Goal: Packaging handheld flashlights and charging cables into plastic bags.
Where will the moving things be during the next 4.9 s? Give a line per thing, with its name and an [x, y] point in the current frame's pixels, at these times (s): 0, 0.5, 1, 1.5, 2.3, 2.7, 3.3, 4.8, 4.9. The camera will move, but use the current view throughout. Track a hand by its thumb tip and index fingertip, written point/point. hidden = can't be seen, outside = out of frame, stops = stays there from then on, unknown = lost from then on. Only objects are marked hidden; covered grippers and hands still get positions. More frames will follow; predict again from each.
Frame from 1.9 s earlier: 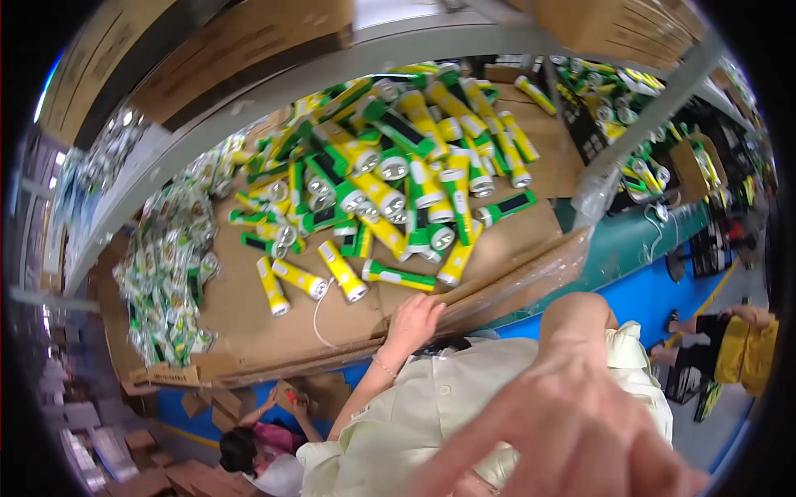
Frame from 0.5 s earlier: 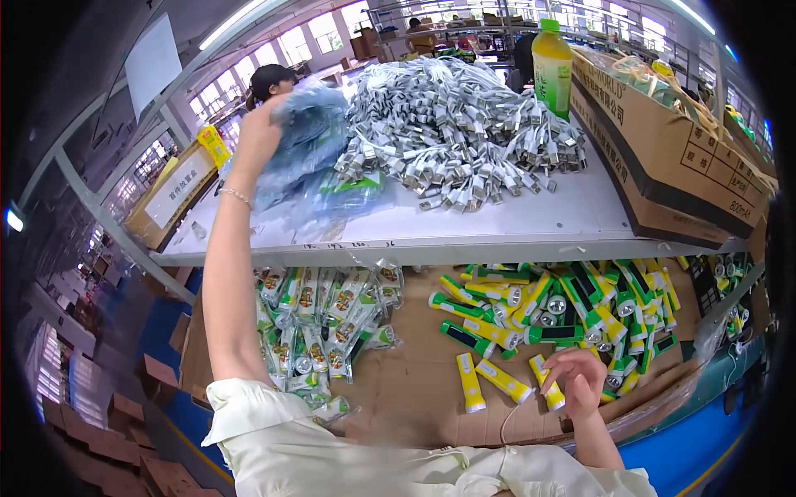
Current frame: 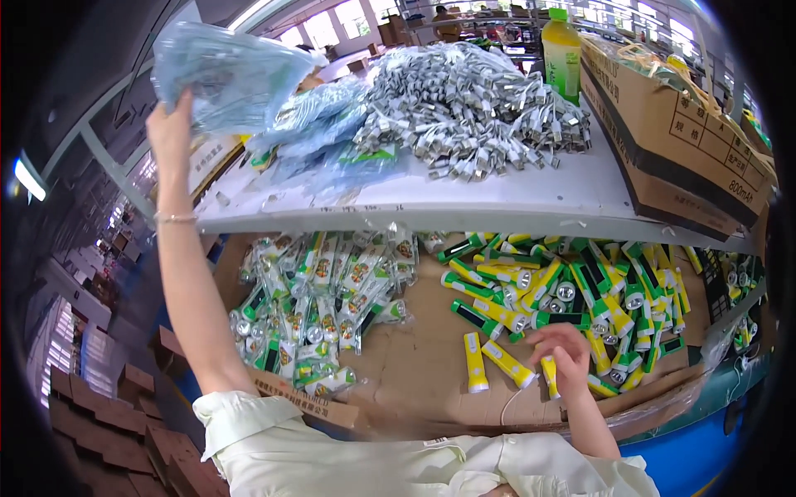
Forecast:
stack of clear plastic bags: [230, 81] [379, 390] [415, 372] [453, 396] [509, 398] [504, 405] stops
stack of clear plastic bags: [317, 112] [317, 112] [317, 112] [317, 112] [317, 112] [317, 112] [315, 115] [468, 367] [476, 362]
single white charging cable: [507, 405] [507, 405] [507, 405] [507, 405] [584, 339] [598, 361] [599, 361] hidden hidden
yellow and green flashlight: [475, 362] [475, 362] [481, 345] [502, 358] [531, 386] stops
yellow and green flashlight: [509, 364] [509, 364] [517, 361] [530, 356] stops
left hand: [187, 90]/[189, 97] [310, 384]/[300, 367] [360, 376]/[364, 369] [413, 392]/[417, 391] [486, 397]/[492, 394] [470, 365]/[471, 364] [342, 105]/[328, 92] [397, 374]/[398, 347] [398, 372]/[400, 343]
right hand: [552, 351]/[543, 328] [441, 414]/[431, 377] [473, 379]/[470, 363] [501, 402]/[492, 389] [610, 354]/[613, 352] [616, 361]/[619, 359] [612, 367]/[617, 365] [534, 362]/[538, 340] [553, 357]/[555, 338]

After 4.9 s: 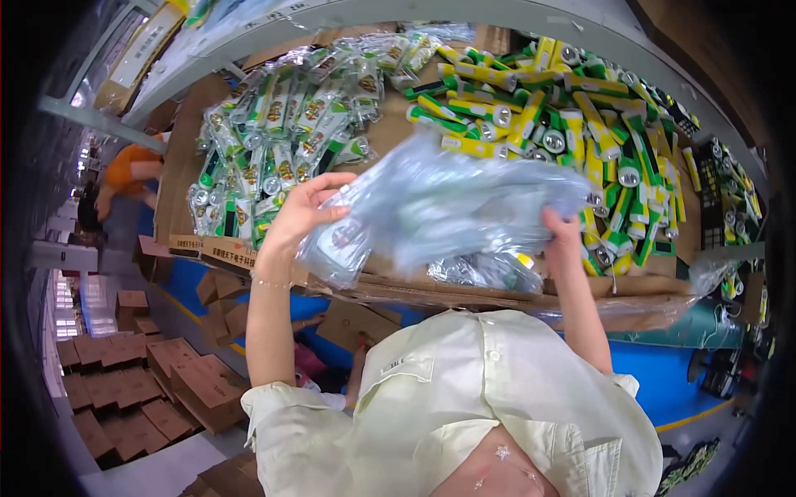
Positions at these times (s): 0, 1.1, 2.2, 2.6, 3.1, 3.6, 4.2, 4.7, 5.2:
stack of clear plastic bags: [483, 271] [475, 270] [460, 259] [460, 259] [460, 259] hidden hidden hidden hidden
stack of clear plastic bags: [448, 205] [556, 208] [527, 214] [505, 221] [465, 231] [464, 271] [451, 274] [463, 256] [492, 258]
yellow and green flashlight: [522, 258] [522, 258] hidden hidden hidden [500, 243] [486, 232] [471, 182] [478, 195]
yellow and green flashlight: [511, 204] [511, 204] [511, 204] [511, 204] [511, 204] [511, 204] [514, 188] [493, 148] [477, 152]
left hand: [350, 210]/[354, 177] [459, 269]/[466, 239] [398, 182]/[406, 188] [385, 196]/[389, 196] [422, 206]/[418, 176] [443, 281]/[454, 260] [447, 283]/[464, 258] [467, 254]/[470, 229] [494, 209]/[498, 204]
right hand: [540, 212]/[543, 193] [614, 243]/[608, 233] [585, 238]/[585, 225] [569, 224]/[561, 218] [499, 233]/[500, 228] [516, 283]/[528, 263] [494, 245]/[487, 213] [481, 189]/[463, 171] [486, 198]/[484, 180]

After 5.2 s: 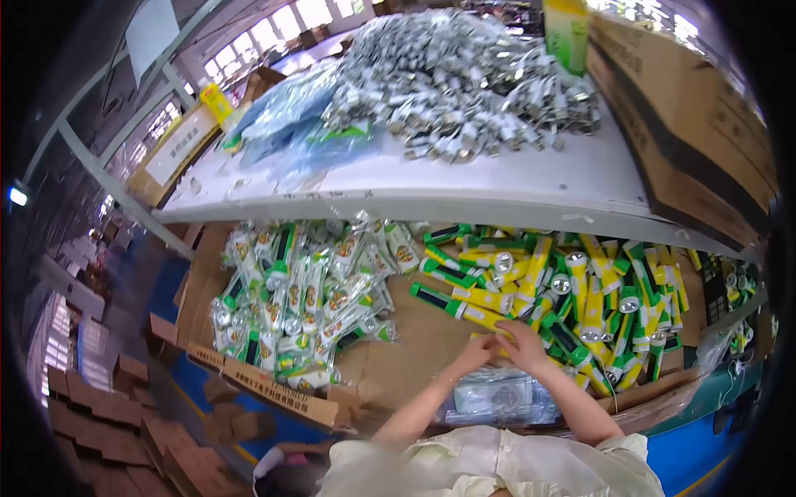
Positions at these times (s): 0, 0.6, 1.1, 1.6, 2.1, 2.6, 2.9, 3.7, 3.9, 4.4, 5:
bundle of white charging cables: hidden hidden [502, 69] [516, 40] [498, 159] [520, 396] [565, 375] [621, 394] [626, 406] [612, 440] [637, 382]
left hand: [503, 353]/[506, 347] outside [487, 51]/[511, 56] [486, 12]/[508, 2] [460, 68]/[512, 31] [473, 362]/[469, 344] [508, 382]/[520, 371] [620, 401]/[630, 381] [625, 402]/[631, 393] [624, 414]/[618, 404] [611, 433]/[607, 432]
right hand: [495, 346]/[494, 328] [507, 362]/[500, 343] [533, 350]/[527, 333] [532, 354]/[524, 340] [582, 410]/[628, 335] [507, 433]/[518, 402] [557, 421]/[571, 407] [630, 416]/[637, 402] [640, 417]/[644, 406] [646, 424]/[643, 426] [645, 407]/[653, 395]

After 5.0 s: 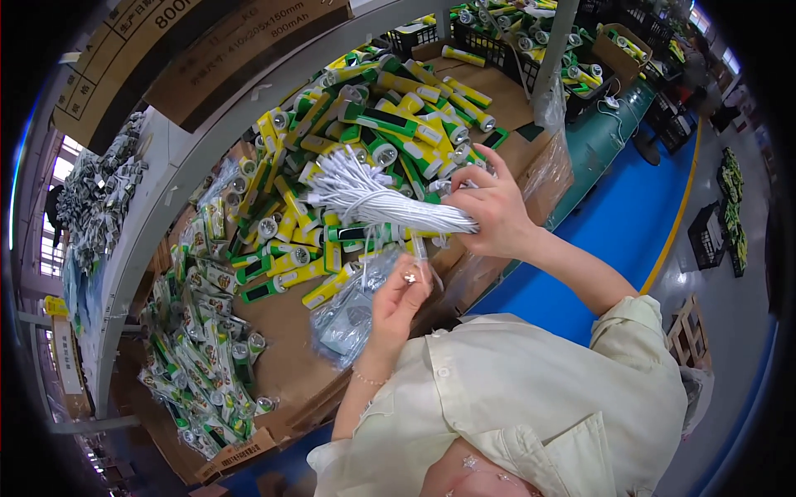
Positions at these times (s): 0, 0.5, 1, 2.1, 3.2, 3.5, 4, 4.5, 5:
bundle of white charging cables: [417, 214] [431, 341] [417, 230] [414, 179] [413, 319] [423, 277] [440, 283] [430, 291] [430, 174]
left hand: [418, 285]/[420, 285] [365, 269]/[369, 277] [376, 293]/[388, 299] [389, 260]/[383, 235] [309, 201]/[322, 198] [267, 246]/[268, 242] [434, 318]/[433, 298] [425, 310]/[417, 301] [432, 216]/[423, 214]
right hand: [462, 223]/[450, 208] [437, 315]/[427, 310] [429, 248]/[426, 227] [447, 210]/[443, 178] [451, 328]/[427, 313] [463, 295]/[439, 282] [480, 307]/[457, 294] [458, 301]/[442, 288] [466, 187]/[444, 179]

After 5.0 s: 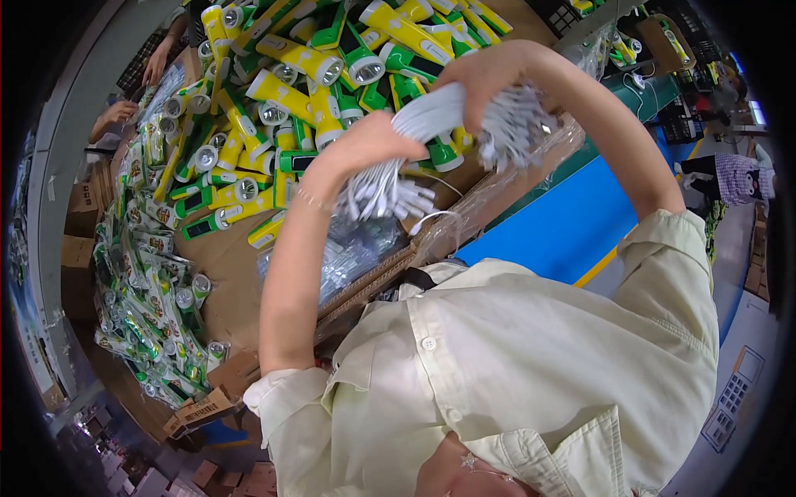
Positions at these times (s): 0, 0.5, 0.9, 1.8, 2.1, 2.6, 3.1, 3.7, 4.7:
bundle of white charging cables: [432, 114] [446, 113] [431, 149] stops
bundle of white charging cables: hidden hidden hidden hidden hidden hidden hidden [264, 352] [339, 223]
single white charging cable: [435, 216] [455, 211] [471, 212] hidden hidden hidden hidden hidden hidden
left hand: [418, 161]/[404, 153] [424, 162]/[398, 130] [465, 227]/[468, 209] [71, 249]/[65, 237] unknown
right hand: [471, 134]/[441, 115] [474, 214]/[485, 204] [475, 215]/[480, 206] [467, 74]/[471, 55] [428, 90]/[429, 71] [472, 130]/[474, 114] [309, 282]/[280, 263] [251, 326]/[239, 335] [351, 249]/[340, 212]

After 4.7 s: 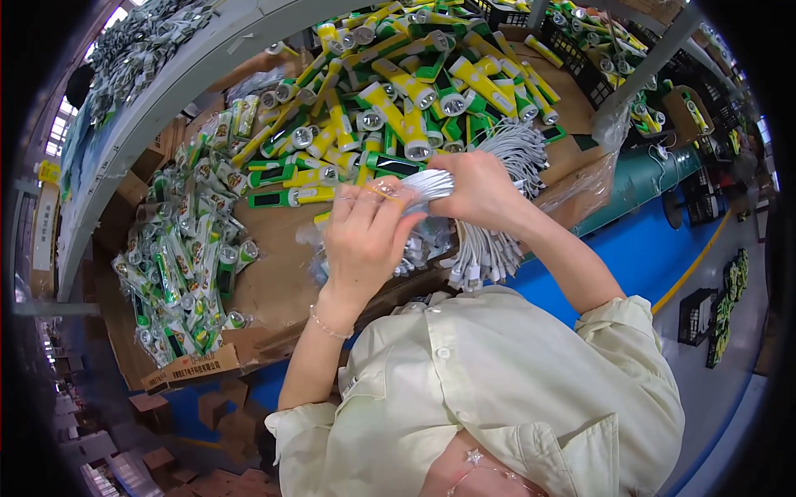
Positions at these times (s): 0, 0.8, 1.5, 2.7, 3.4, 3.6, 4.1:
bundle of white charging cables: [429, 186] [437, 168] [439, 168] [465, 245] [496, 168] [497, 163] [484, 111]
left hand: [415, 212]/[409, 195] [425, 218]/[425, 217] [432, 184]/[433, 179] [440, 188]/[443, 177] [344, 184]/[344, 185] [301, 173]/[300, 174] [468, 141]/[455, 135]
right hand: [435, 204]/[431, 181] [449, 188]/[449, 167] [440, 184]/[451, 159] [479, 243]/[478, 181] [508, 147]/[512, 110] [502, 165]/[496, 134] [517, 116]/[490, 85]

